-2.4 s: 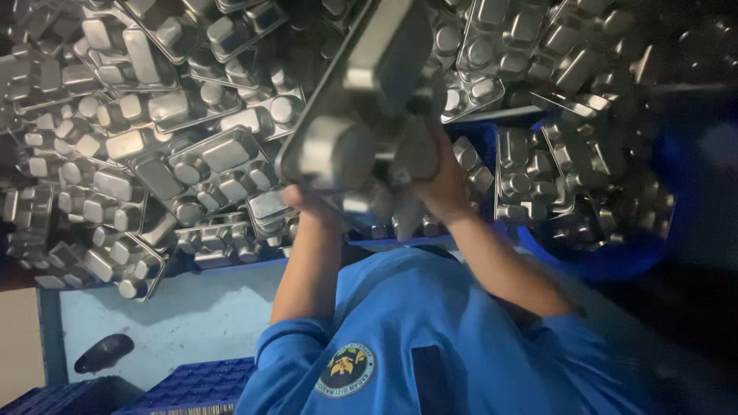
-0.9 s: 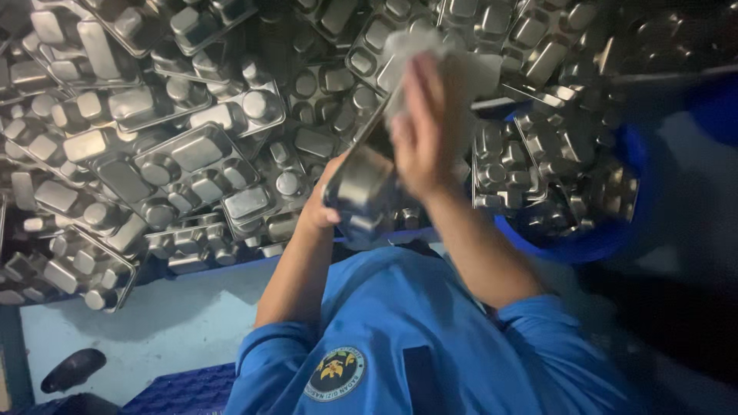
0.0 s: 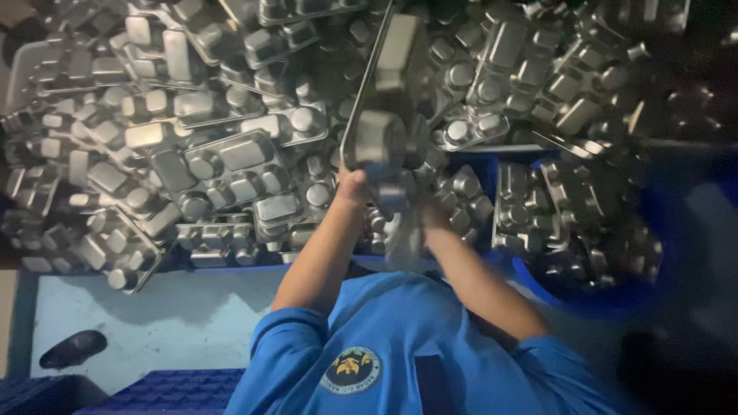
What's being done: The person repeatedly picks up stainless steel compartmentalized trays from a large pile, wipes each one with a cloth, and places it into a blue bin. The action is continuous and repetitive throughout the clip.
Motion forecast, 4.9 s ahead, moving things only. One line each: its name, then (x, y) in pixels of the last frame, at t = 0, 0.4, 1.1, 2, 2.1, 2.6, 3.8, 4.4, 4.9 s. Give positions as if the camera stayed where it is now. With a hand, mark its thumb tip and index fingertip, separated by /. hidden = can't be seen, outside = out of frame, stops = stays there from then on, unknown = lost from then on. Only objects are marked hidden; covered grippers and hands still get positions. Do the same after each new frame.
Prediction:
steel compartment tray: (386, 115) (421, 136) (417, 152) (403, 136) (413, 125) (412, 159) (419, 187) (434, 145) (427, 164)
grey wiping cloth: (406, 236) (479, 132) (455, 229) (520, 111) (453, 156) (441, 199) (465, 151) (434, 169) (410, 183)
left hand: (363, 180)/(375, 116) (433, 255)/(454, 159) (410, 259)/(452, 195) (349, 191)/(362, 152) (360, 200)/(364, 141) (346, 189)/(361, 150) (378, 203)/(392, 160) (418, 179)/(419, 140) (420, 164)/(414, 149)
right hand: (437, 172)/(421, 169) (489, 135)/(470, 114) (471, 174)/(427, 164) (466, 131)/(506, 118) (424, 167)/(425, 144) (438, 165)/(434, 167) (456, 185)/(469, 148) (414, 165)/(433, 134) (398, 182)/(401, 172)

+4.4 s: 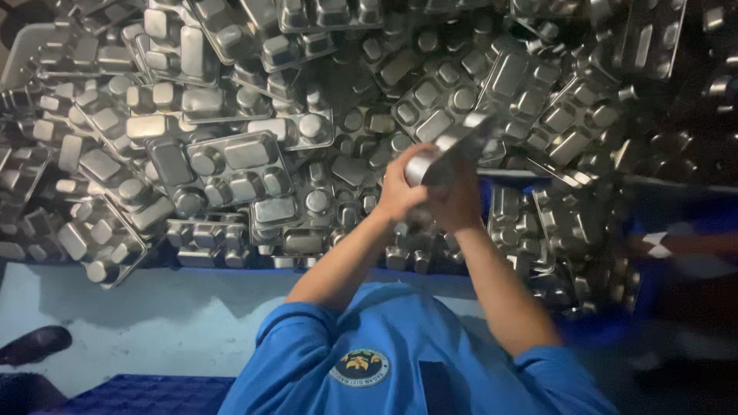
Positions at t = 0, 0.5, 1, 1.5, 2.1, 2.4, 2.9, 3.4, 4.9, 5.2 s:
steel compartment tray: (447, 161) (434, 182) (428, 209) (438, 200) (421, 192) (424, 195) (455, 202) (486, 213) outside outside
grey wiping cloth: (442, 185) (417, 197) (415, 240) (425, 232) (437, 222) (443, 217) (454, 241) hidden outside outside
left hand: (430, 193)/(433, 155) (428, 180)/(422, 165) (413, 192)/(412, 173) (404, 190)/(408, 166) (405, 187)/(403, 165) (394, 176)/(397, 155) (421, 194)/(425, 169) (454, 211)/(459, 182) outside outside
right hand: (426, 179)/(447, 151) (406, 195)/(408, 186) (398, 258)/(400, 236) (457, 188)/(459, 181) (422, 188)/(425, 179) (453, 188)/(432, 192) (450, 205)/(441, 206) (466, 217)/(463, 205) outside outside

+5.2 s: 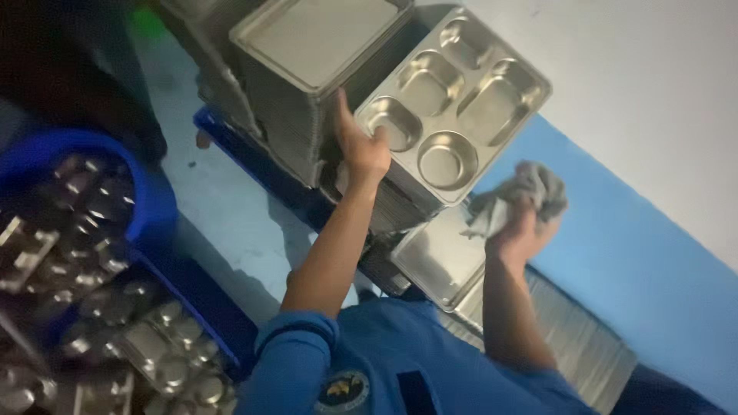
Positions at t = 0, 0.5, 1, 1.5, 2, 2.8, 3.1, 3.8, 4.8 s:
steel compartment tray: (452, 106) (420, 146) hidden hidden hidden hidden hidden hidden hidden
steel compartment tray: hidden hidden hidden hidden hidden (44, 321) outside outside outside
grey wiping cloth: (517, 202) (305, 209) (85, 328) (62, 359) (67, 324) (26, 295) outside outside outside
left hand: (380, 124)/(338, 89) (308, 220)/(297, 189) (72, 352)/(34, 344) (91, 386)/(86, 394) (83, 322)/(92, 311) (67, 314)/(45, 326) outside outside outside
right hand: (521, 193)/(534, 175) (310, 263)/(301, 189) (95, 285)/(72, 287) (1, 344)/outside (67, 311)/(78, 318) (25, 300)/(41, 309) outside/(26, 347) outside outside

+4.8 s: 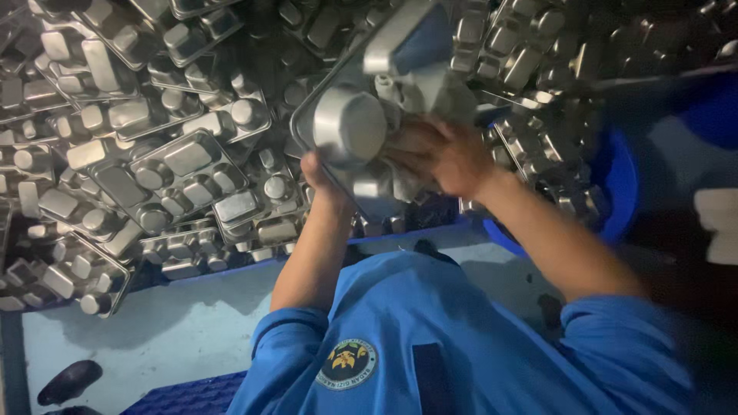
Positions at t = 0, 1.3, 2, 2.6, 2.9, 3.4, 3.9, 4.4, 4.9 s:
steel compartment tray: (375, 110) (369, 114) (412, 109) (378, 119) (378, 107) (415, 72) (546, 36) (543, 54) (534, 69)
grey wiping cloth: (421, 121) (466, 121) (466, 77) (473, 107) (460, 142) (468, 154) (595, 79) outside (578, 63)
left hand: (312, 159)/(338, 125) (294, 154)/(323, 113) (386, 210)/(407, 143) (316, 192)/(346, 136) (326, 157)/(342, 106) (429, 168)/(460, 105) (487, 85)/(492, 71) (497, 105)/(496, 93) (505, 115)/(482, 92)
right hand: (420, 171)/(393, 153) (460, 141)/(477, 111) (481, 76)/(484, 35) (456, 40)/(457, 25) (420, 102)/(414, 94) (449, 112)/(434, 112) (574, 77)/(586, 62) (613, 19)/outside (548, 91)/(546, 86)

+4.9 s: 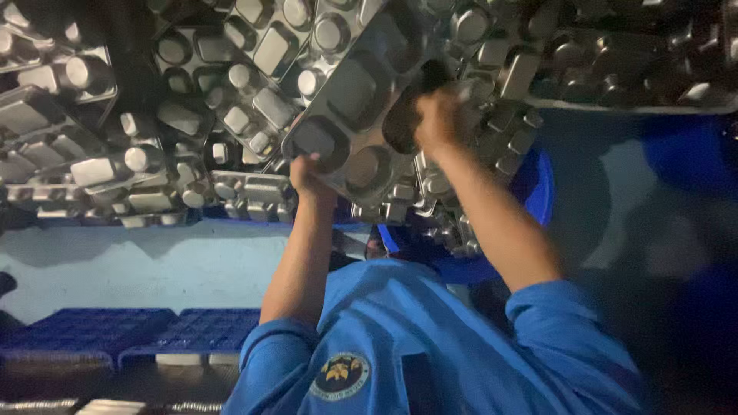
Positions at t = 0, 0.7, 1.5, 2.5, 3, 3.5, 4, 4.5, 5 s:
steel compartment tray: (369, 110) (356, 112) (399, 143) (384, 112) (381, 124) (359, 114) (377, 136) (396, 170) (337, 151)
grey wiping cloth: (459, 98) (404, 150) (434, 113) (413, 165) (403, 189) (413, 144) (401, 137) hidden hidden
left hand: (313, 164)/(308, 124) (330, 153)/(321, 123) (352, 178)/(355, 138) (365, 144)/(353, 111) (329, 153)/(344, 150) (364, 165)/(352, 129) (361, 192)/(366, 153) (374, 245)/(390, 202) (318, 203)/(281, 176)
right hand: (421, 122)/(420, 117) (370, 224)/(362, 183) (430, 127)/(444, 95) (351, 193)/(365, 128) (430, 145)/(418, 132) (415, 157)/(408, 150) (399, 162)/(402, 146) (423, 175)/(403, 169) (355, 196)/(354, 192)

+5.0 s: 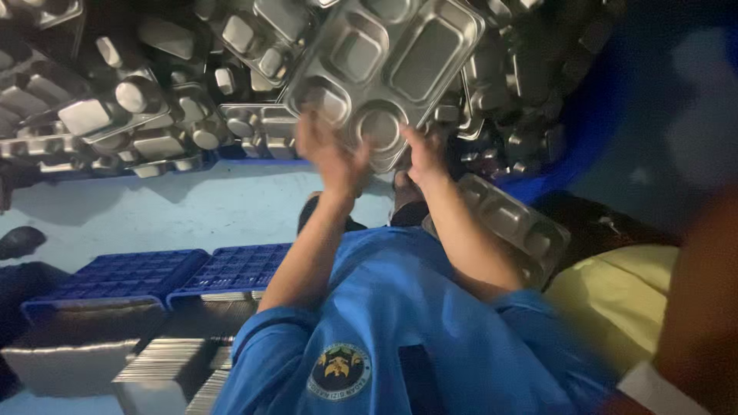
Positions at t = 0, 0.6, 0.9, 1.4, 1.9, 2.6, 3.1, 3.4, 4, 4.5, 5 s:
steel compartment tray: (383, 67) (117, 116) outside outside outside outside hidden hidden hidden hidden hidden
grey wiping cloth: hidden (171, 85) (48, 219) outside outside outside outside (12, 251) (153, 147) (170, 112) (192, 113)
left hand: (365, 137)/(320, 107) (117, 193)/(89, 163) (26, 338)/(9, 324) outside outside outside (9, 306)/(7, 303) (12, 266)/outside (143, 132)/(159, 123) (184, 140)/(184, 108) (165, 119)/(171, 102)
right hand: (406, 125)/(402, 120) (165, 110)/(162, 69) (35, 226)/(23, 199) outside outside outside outside (8, 219)/(11, 213) (146, 151)/(143, 138) (208, 102)/(201, 115) (202, 117)/(199, 109)

